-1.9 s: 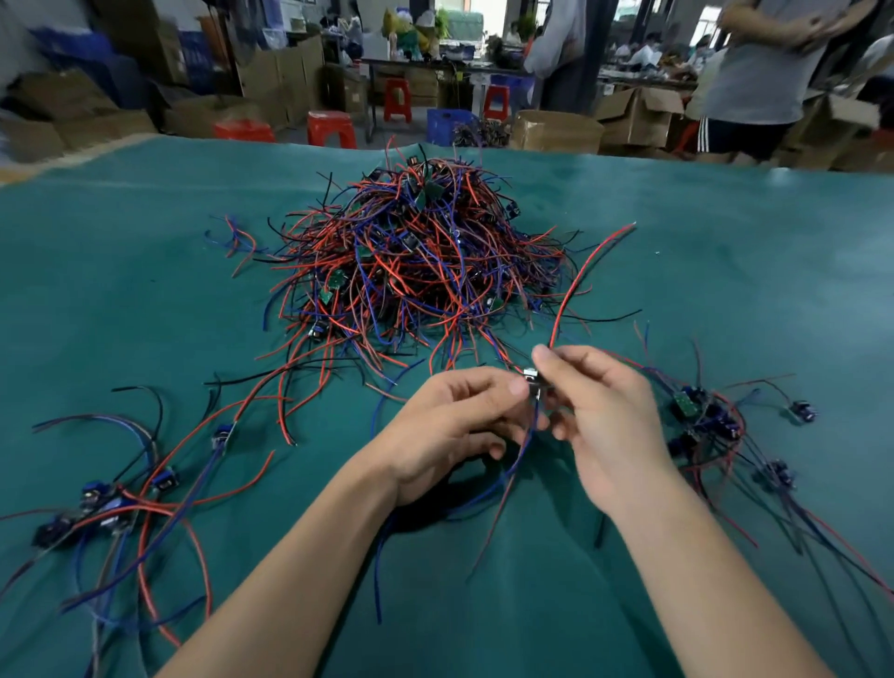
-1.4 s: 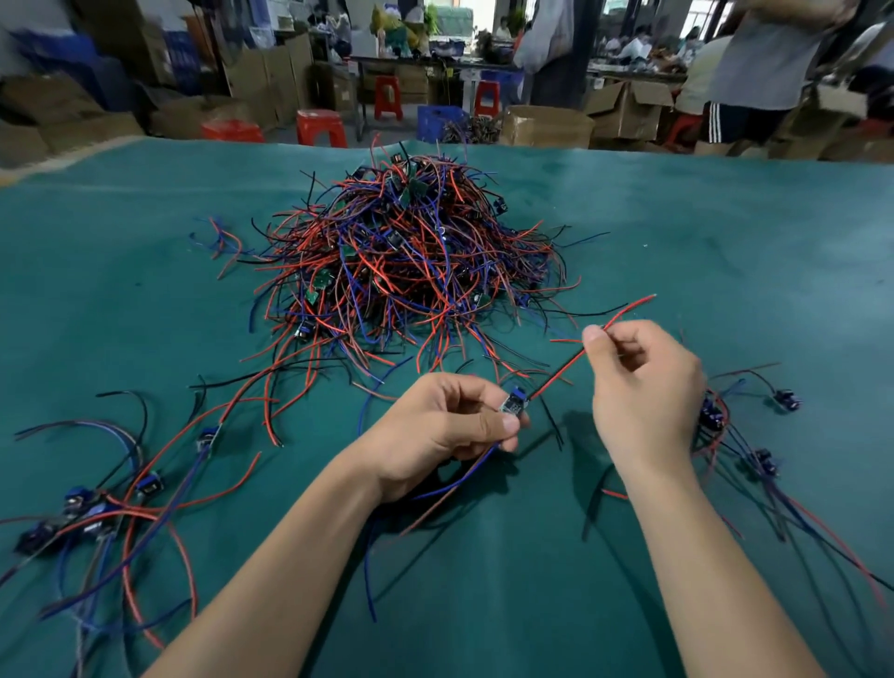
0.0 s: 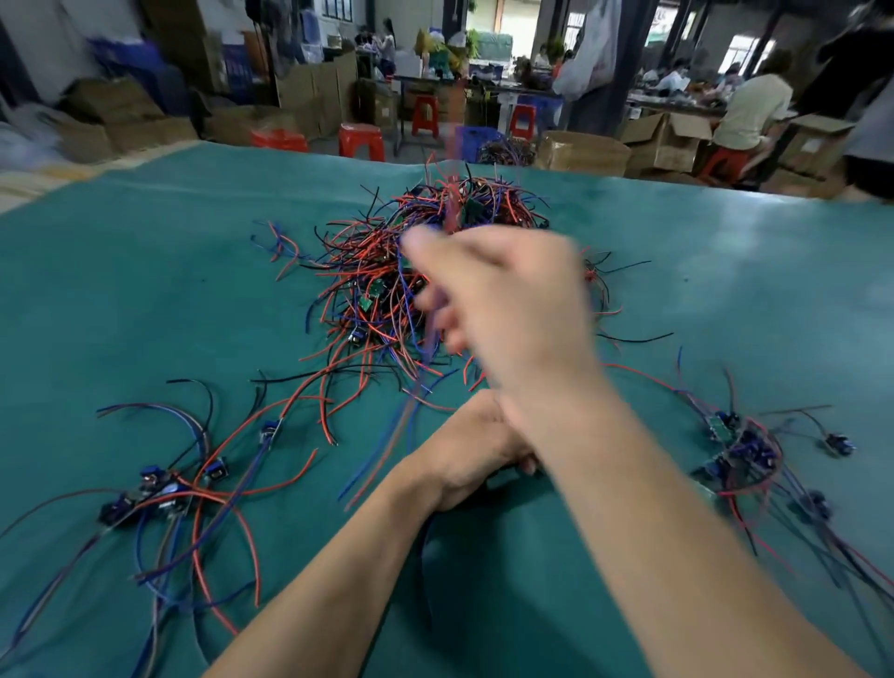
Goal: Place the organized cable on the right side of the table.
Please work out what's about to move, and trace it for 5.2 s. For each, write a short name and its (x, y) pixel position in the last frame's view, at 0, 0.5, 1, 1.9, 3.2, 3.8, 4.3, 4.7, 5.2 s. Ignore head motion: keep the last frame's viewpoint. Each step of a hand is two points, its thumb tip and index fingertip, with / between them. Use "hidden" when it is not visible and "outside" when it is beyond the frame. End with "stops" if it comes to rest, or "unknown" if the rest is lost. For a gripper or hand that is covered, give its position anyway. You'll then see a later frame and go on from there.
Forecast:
small circuit board with red and blue wires: (447, 238) (206, 441) stops
small circuit board with red and blue wires: hidden hidden (494, 232) (551, 393) (562, 371) (791, 371) hidden hidden hidden
small circuit board with red and blue wires: hidden hidden hidden hidden hidden hidden hidden (526, 316) (660, 355)
left hand: (568, 443)/(580, 443) (563, 434)/(574, 441) (561, 431)/(578, 434) (550, 412)/(558, 411) (559, 406)/(562, 409) (575, 435)/(584, 447) (562, 421)/(578, 420) (557, 419)/(575, 419) (554, 415)/(566, 401)
right hand: (407, 238)/(415, 293) (465, 260)/(443, 229) (487, 248)/(485, 229) (550, 388)/(545, 374) (550, 375)/(544, 370) (798, 355)/(795, 359) (592, 349)/(589, 354) (531, 326)/(516, 325) (654, 342)/(669, 330)

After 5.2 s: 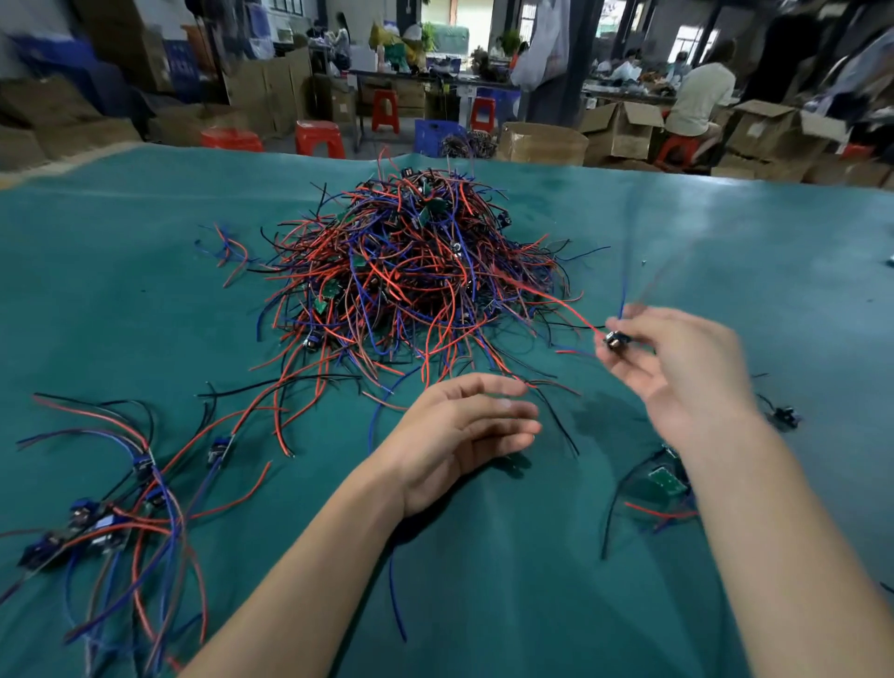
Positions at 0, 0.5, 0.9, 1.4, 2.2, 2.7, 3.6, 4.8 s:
small circuit board with red and blue wires: (616, 340) (509, 409) (525, 396) (515, 380) (669, 359) hidden hidden hidden
left hand: (515, 408)/(526, 393) (507, 368)/(528, 395) (531, 411)/(537, 420) (516, 393)/(528, 399) (526, 413)/(545, 437) (516, 402)/(534, 417) (510, 407)/(531, 411) (505, 392)/(520, 388)
right hand: (610, 327)/(623, 314) (512, 388)/(506, 378) (537, 364)/(539, 367) (685, 328)/(672, 344) (668, 331)/(671, 336) (606, 326)/(591, 326) (563, 329)/(529, 316) (526, 400)/(521, 388)

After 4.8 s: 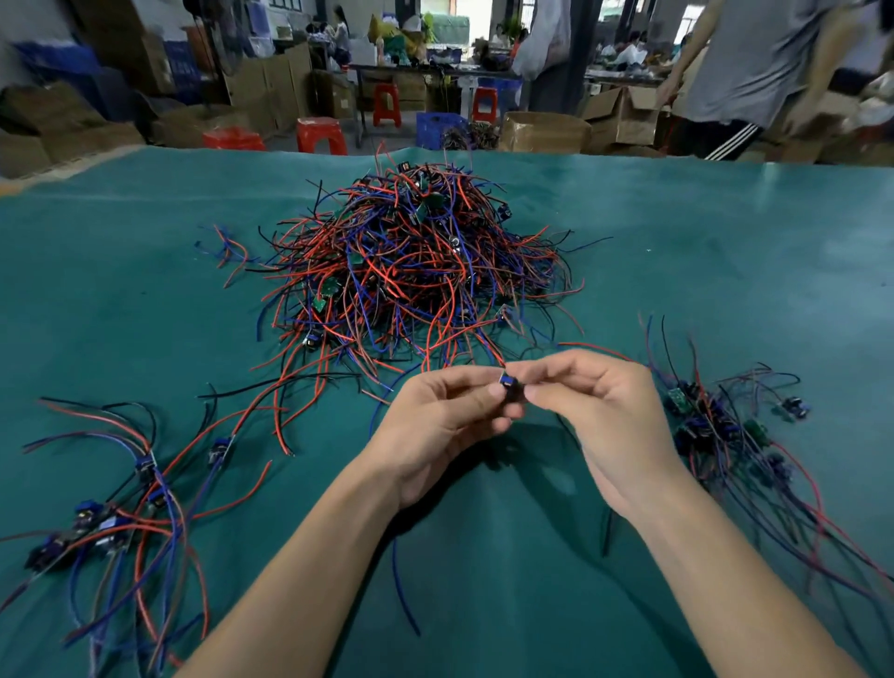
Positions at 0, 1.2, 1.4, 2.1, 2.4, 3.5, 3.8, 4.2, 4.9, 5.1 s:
small circuit board with red and blue wires: hidden (499, 315) (499, 315) (499, 315) (507, 321) (503, 375) (519, 373) (531, 386) (578, 339) (714, 294)
left hand: (504, 387)/(520, 384) (510, 390)/(523, 385) (529, 404)/(533, 388) (497, 388)/(503, 379) (499, 391)/(502, 384) (508, 391)/(505, 385) (509, 393)/(501, 391) (515, 406)/(506, 398) (522, 404)/(529, 400) (525, 418)/(538, 418)
right hand: (526, 395)/(520, 383) (774, 318)/(764, 333) (506, 379)/(502, 379) (514, 292)/(496, 298) (519, 327)/(508, 324) (507, 367)/(504, 367) (540, 350)/(542, 361) (690, 324)/(690, 332) (557, 335)/(563, 326) (702, 287)/(700, 290)

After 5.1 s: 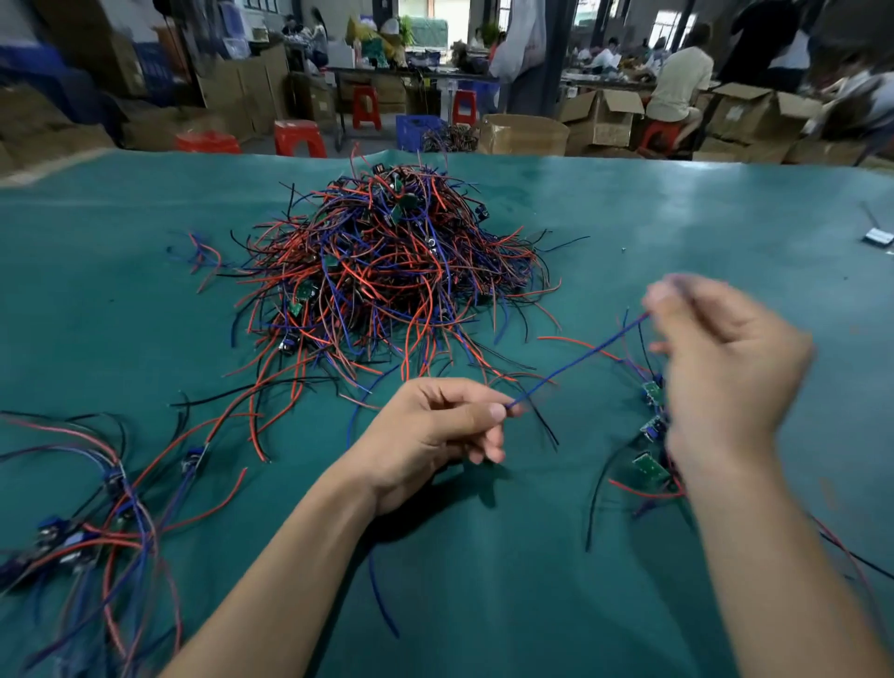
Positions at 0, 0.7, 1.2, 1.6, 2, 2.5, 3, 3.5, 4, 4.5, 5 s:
small circuit board with red and blue wires: hidden (446, 318) (429, 293) (421, 348) (491, 393) (502, 380) (491, 387) (495, 390) (501, 361) (678, 269) (122, 476)
left hand: (502, 416)/(515, 416) (486, 404)/(503, 397) (462, 365)/(480, 361) (428, 351)/(466, 357) (510, 406)/(500, 423) (498, 390)/(510, 391) (503, 397)/(486, 405) (507, 398)/(489, 407) (504, 404)/(503, 427) (524, 439)/(514, 444) (484, 446)/(497, 428)
right hand: (670, 283)/(668, 285) (448, 331)/(446, 325) (525, 319)/(532, 338) (501, 453)/(520, 463) (491, 376)/(484, 378) (506, 370)/(497, 369) (501, 364)/(499, 379) (674, 328)/(677, 324) (497, 363)/(494, 377) (672, 239)/(660, 277) (234, 296)/(273, 306)

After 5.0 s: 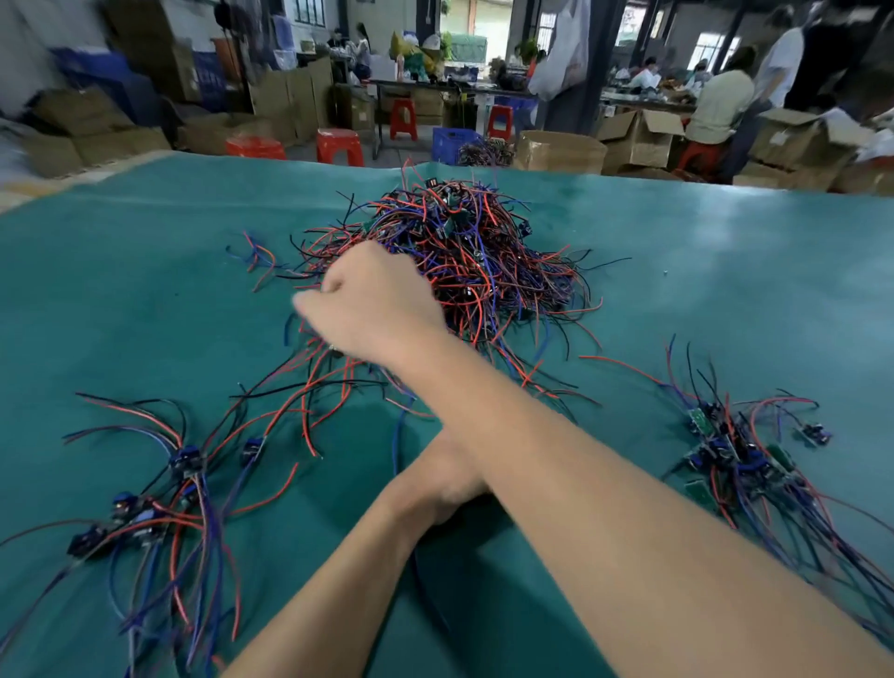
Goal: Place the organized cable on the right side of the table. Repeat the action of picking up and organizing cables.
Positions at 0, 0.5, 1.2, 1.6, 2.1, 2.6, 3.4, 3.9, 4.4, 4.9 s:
small circuit board with red and blue wires: hidden (457, 284) (500, 353) (546, 388) (555, 399) (548, 410) (545, 380) (744, 283) (241, 455) (241, 455)
left hand: (527, 460)/(540, 444) (563, 445)/(560, 445) (498, 369)/(527, 383) (546, 421)/(549, 428) (549, 406)/(557, 419) (555, 427)/(529, 428) (534, 402)/(541, 421) (550, 440)/(558, 459) (523, 448)/(548, 451) (537, 431)/(552, 428)
right hand: (304, 298)/(335, 310) (470, 284)/(459, 292) (544, 485)/(530, 474) (566, 370)/(559, 381) (560, 392)/(567, 397) (566, 386)/(565, 384) (532, 390)/(535, 402) (711, 278)/(724, 276) (366, 307)/(380, 309) (456, 290)/(477, 329)

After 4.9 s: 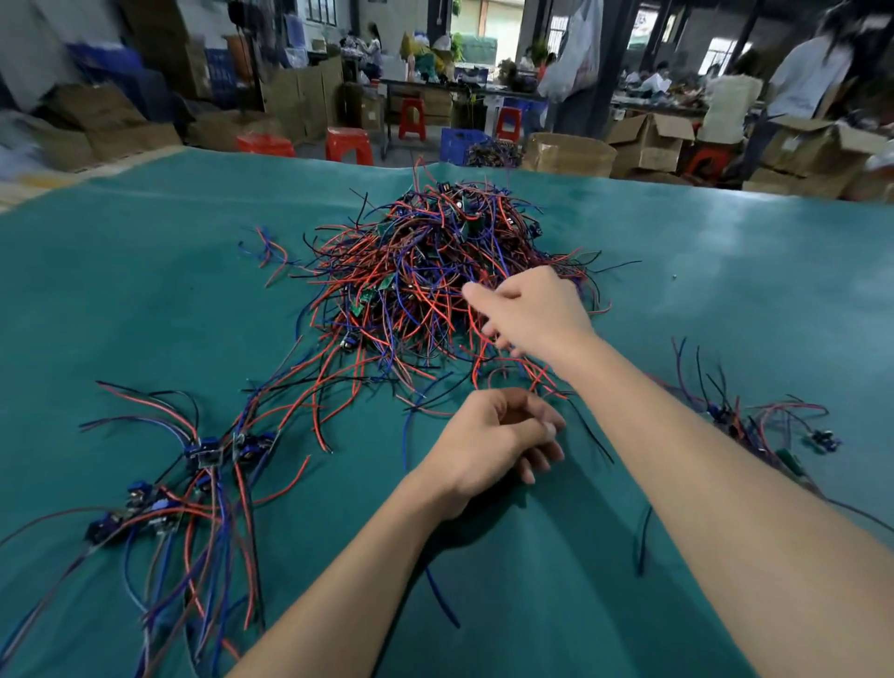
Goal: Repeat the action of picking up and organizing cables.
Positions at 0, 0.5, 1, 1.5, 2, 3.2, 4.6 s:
small circuit board with red and blue wires: hidden (497, 320) (527, 456) (555, 427) (562, 407) (546, 397) (229, 426)
left hand: (545, 431)/(560, 427) (486, 354)/(528, 382) (562, 435)/(548, 415) (545, 429)/(561, 409) (563, 415)/(549, 414) (564, 432)/(553, 418) (553, 427)/(554, 411)
right hand: (466, 289)/(486, 328) (528, 419)/(540, 427) (534, 526)/(534, 528) (565, 409)/(568, 402) (570, 405)/(577, 393) (547, 384)/(544, 396) (417, 300)/(410, 286)

